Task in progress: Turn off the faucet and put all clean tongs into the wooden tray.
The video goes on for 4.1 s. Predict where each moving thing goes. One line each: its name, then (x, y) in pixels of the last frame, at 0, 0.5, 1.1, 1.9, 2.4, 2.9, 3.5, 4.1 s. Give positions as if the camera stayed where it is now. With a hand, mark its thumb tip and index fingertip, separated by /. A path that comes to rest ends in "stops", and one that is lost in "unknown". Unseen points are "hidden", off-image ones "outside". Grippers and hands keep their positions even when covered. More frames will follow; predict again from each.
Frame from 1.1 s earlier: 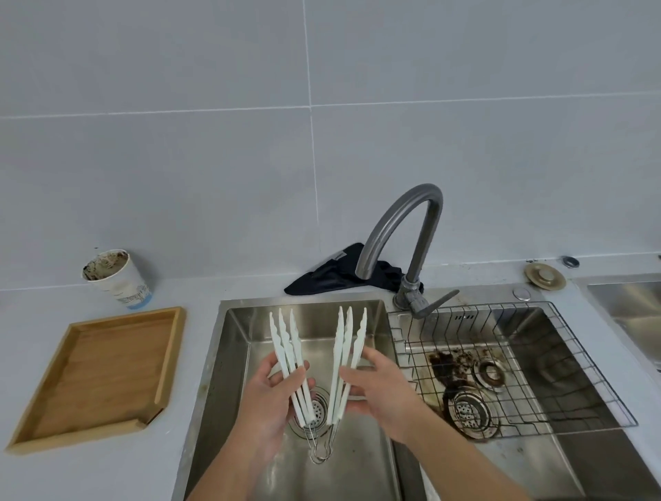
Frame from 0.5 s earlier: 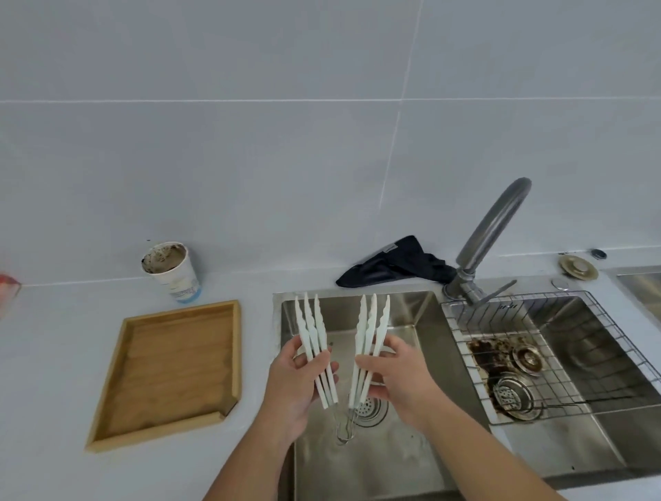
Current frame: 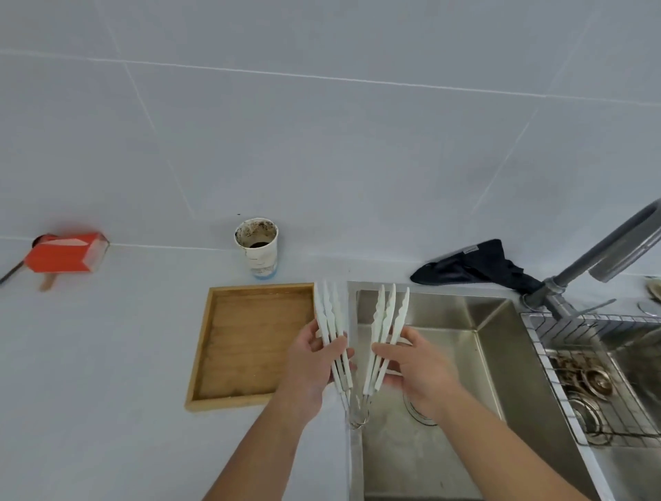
bunch of white tongs: (360, 347) (277, 342) (265, 341) (258, 339) (262, 333) (263, 335) (251, 334) (259, 333)
left hand: (344, 338)/(333, 320) (259, 333)/(257, 321) (241, 330)/(244, 326) (249, 359)/(237, 351) (258, 365)/(244, 344) (237, 349)/(224, 335) (242, 342)/(223, 326) (249, 338)/(238, 320)
right hand: (373, 351)/(374, 334) (290, 345)/(296, 329) (281, 340)/(286, 330) (267, 364)/(281, 343) (267, 360)/(281, 331) (284, 350)/(301, 324) (262, 351)/(276, 321) (273, 330)/(272, 314)

